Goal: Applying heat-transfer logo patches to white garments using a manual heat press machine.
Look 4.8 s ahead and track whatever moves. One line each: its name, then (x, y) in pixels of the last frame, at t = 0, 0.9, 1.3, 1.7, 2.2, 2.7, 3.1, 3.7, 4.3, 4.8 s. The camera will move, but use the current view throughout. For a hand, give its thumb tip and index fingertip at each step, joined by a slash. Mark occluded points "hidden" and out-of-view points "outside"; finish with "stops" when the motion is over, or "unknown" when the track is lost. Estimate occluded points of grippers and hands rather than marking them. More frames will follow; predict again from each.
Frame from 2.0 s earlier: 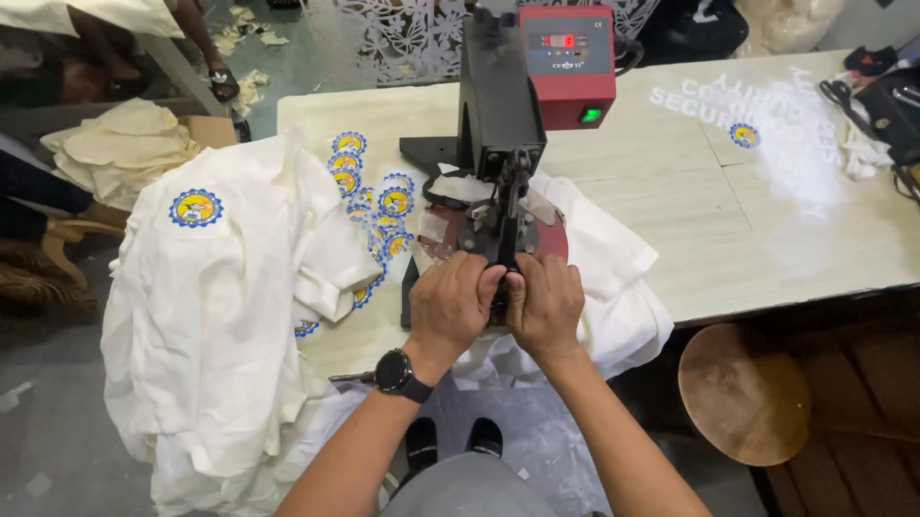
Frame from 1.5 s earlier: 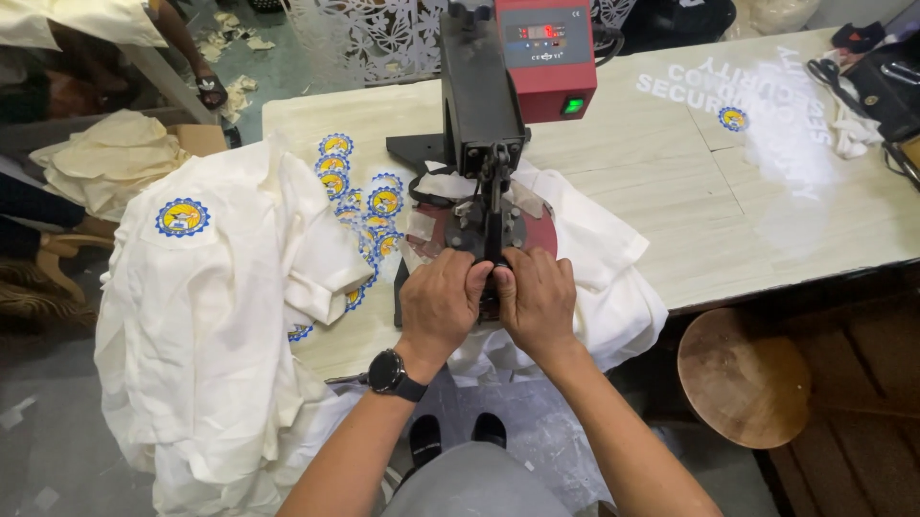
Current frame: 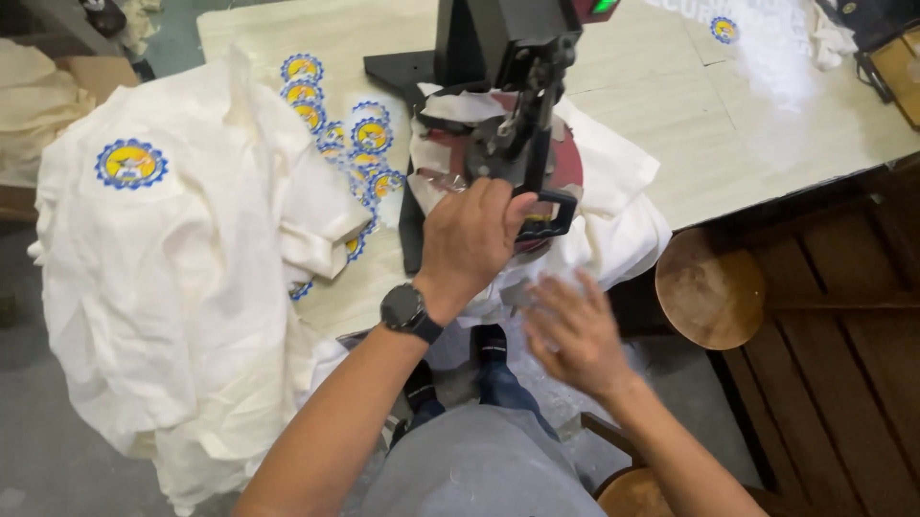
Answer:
heat press swing head with lever handle: (520, 115) (543, 83) (537, 75) (522, 77) (513, 87) (527, 84) (533, 78) (537, 71) (532, 84) (532, 76)
left hand: (537, 207)/(503, 213) (558, 187)/(519, 192) (565, 168)/(524, 196) (548, 174)/(507, 205) (549, 190)/(502, 217) (556, 185)/(507, 213) (557, 180)/(514, 211) (559, 174)/(520, 207) (550, 191)/(508, 198) (545, 194)/(505, 212)
right hand: (516, 335)/(513, 318) (594, 150)/(592, 155) outside outside outside outside outside outside outside outside

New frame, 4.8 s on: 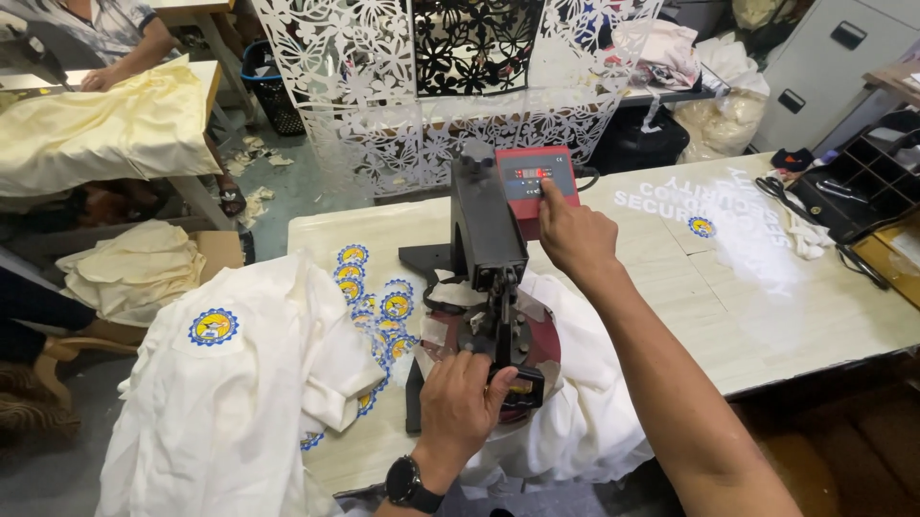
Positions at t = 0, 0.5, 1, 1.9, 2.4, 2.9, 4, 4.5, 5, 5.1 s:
heat press swing head with lever handle: (500, 284) (499, 284) (505, 282) hidden hidden (584, 187) (549, 174) stops
white shirt with chest pocket: (575, 395) (575, 395) (575, 395) (575, 395) (535, 387) (542, 362) (527, 354) stops
round blue and yellow logo patch: hidden hidden hidden hidden hidden hidden hidden (384, 300) (357, 307) (362, 320)
left hand: (510, 373)/(482, 384) (509, 374)/(481, 381) (495, 381)/(482, 368) (400, 208)/(418, 234) (431, 297)/(428, 325) (470, 285)/(454, 299) (369, 323)/(371, 309) (389, 310)/(379, 307) (363, 310)/(358, 307) (362, 319)/(353, 315)
right hand: (546, 201)/(546, 182) (550, 201)/(545, 183) (526, 362)/(527, 342) unknown

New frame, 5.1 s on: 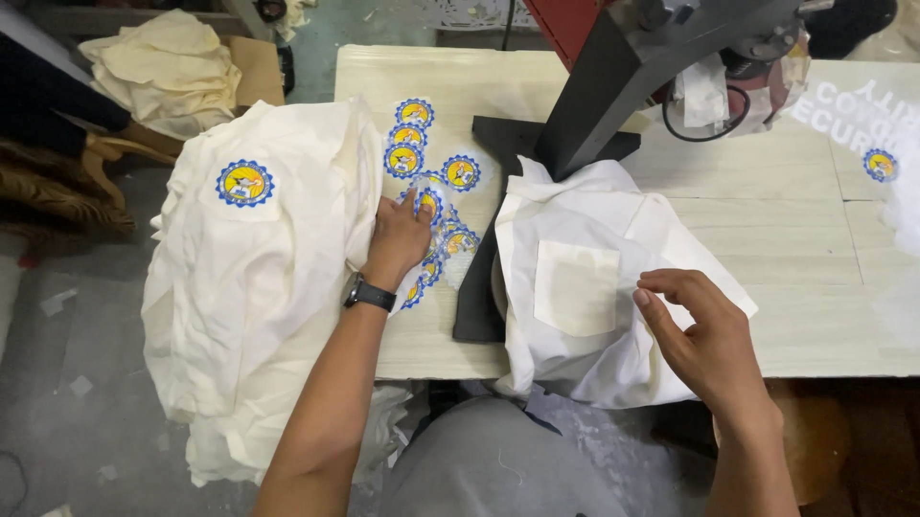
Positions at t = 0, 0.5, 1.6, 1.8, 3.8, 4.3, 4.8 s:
heat press swing head with lever handle: (737, 46) (737, 46) (737, 46) (737, 46) (764, 30) (703, 199) (665, 246)
round blue and yellow logo patch: (428, 205) (541, 305) (582, 294) (584, 297) (579, 301) (579, 301) hidden
left hand: (426, 200)/(413, 190) (546, 295)/(522, 287) (570, 303)/(569, 284) (569, 301)/(567, 283) outside outside/(766, 1) (898, 192)/(850, 186)
right hand: (645, 298)/(639, 288) (627, 332)/(624, 307) (602, 299)/(601, 292) (600, 304)/(595, 297) unknown

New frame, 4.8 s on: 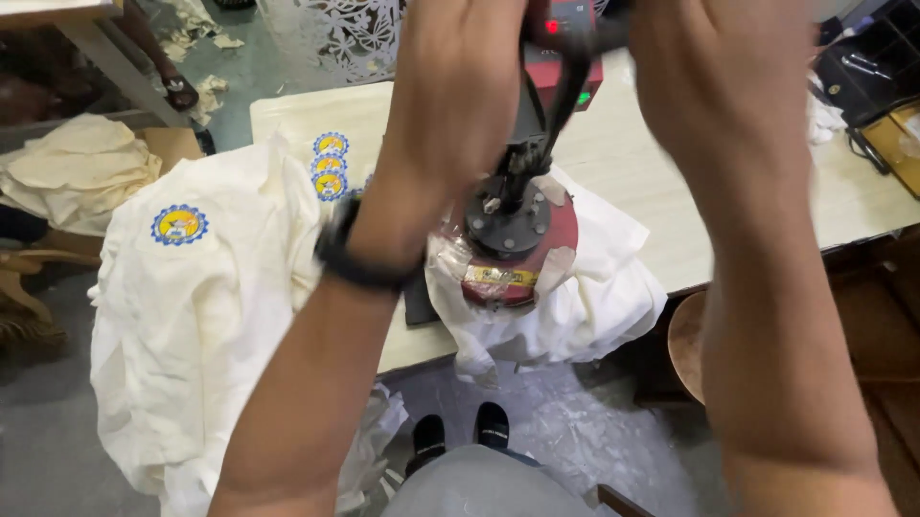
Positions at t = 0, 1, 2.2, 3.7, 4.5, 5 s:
heat press swing head with lever handle: (520, 165) (507, 179) stops
white shirt with round logo: (201, 309) (201, 309) (243, 307) (272, 340) (280, 336) (288, 334)
left hand: (510, 0)/(543, 37) (532, 270)/(500, 286) (186, 235)/(175, 225) (280, 298)/(258, 264) (267, 317)/(213, 272) (284, 309)/(256, 275)
right hand: (829, 38)/(697, 117) (587, 112)/(580, 91) (519, 442)/(498, 435) (279, 307)/(278, 269) (295, 315)/(301, 274) (295, 315)/(300, 275)

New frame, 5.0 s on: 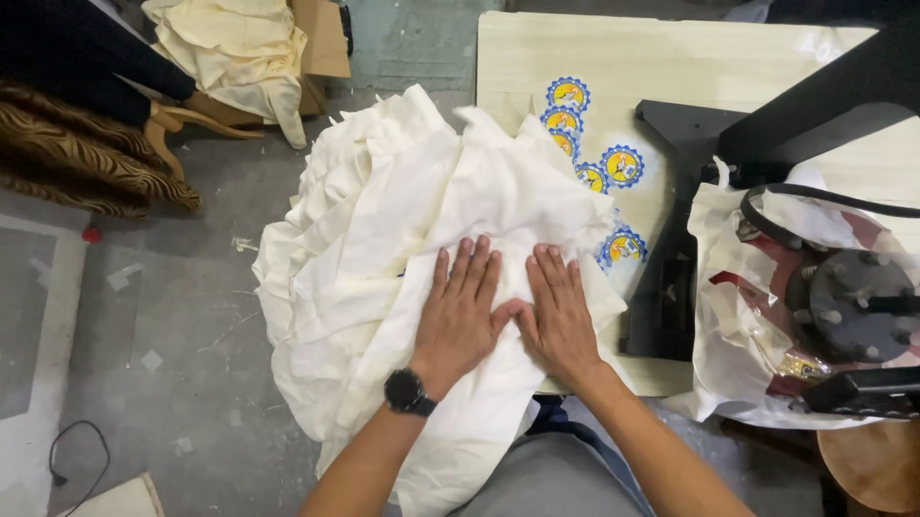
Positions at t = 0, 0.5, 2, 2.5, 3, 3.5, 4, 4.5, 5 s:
heat press swing head with lever handle: (862, 266) (862, 266) (862, 266) (862, 266) (862, 266) (862, 266) outside (871, 232) (895, 233)
white shirt with round logo: (482, 309) (501, 300) (487, 325) (474, 333) (485, 316) (476, 319) (523, 357) stops
left hand: (525, 306)/(499, 255) (531, 319)/(504, 263) (524, 280)/(510, 245) (522, 274)/(484, 240) (532, 277)/(484, 244) (533, 291)/(486, 253) outside (903, 399)/(866, 353) outside/(881, 373)
right hand: (514, 303)/(528, 258) (520, 300)/(536, 257) (720, 477)/(693, 453) outside outside/(877, 498) outside outside outside outside

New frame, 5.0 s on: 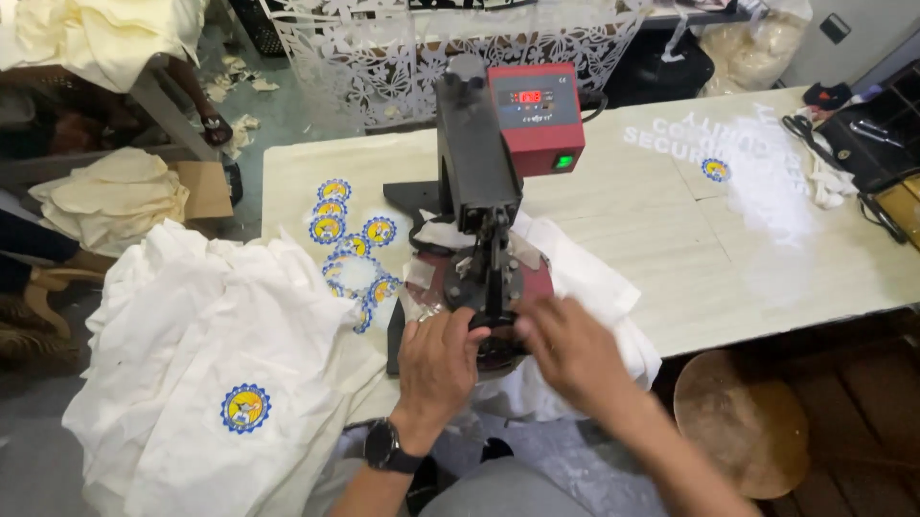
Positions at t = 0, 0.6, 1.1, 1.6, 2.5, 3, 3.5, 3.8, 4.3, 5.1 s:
heat press swing head with lever handle: (492, 230) (461, 259) (526, 198) (573, 154) hidden hidden hidden hidden hidden (505, 124)
white shirt with chest pocket: (582, 309) (582, 309) (582, 309) (519, 314) (672, 389) outside outside outside outside hidden
round blue and yellow logo patch: hidden hidden hidden (480, 312) outside outside outside outside outside hidden
white shirt with round logo: (252, 381) (252, 381) (252, 381) (252, 381) (252, 381) (252, 381) (252, 381) (252, 381) (252, 381) (301, 369)
left hand: (481, 331)/(469, 319) (360, 176)/(411, 127) (393, 308)/(388, 295) (430, 239)/(409, 266) unknown

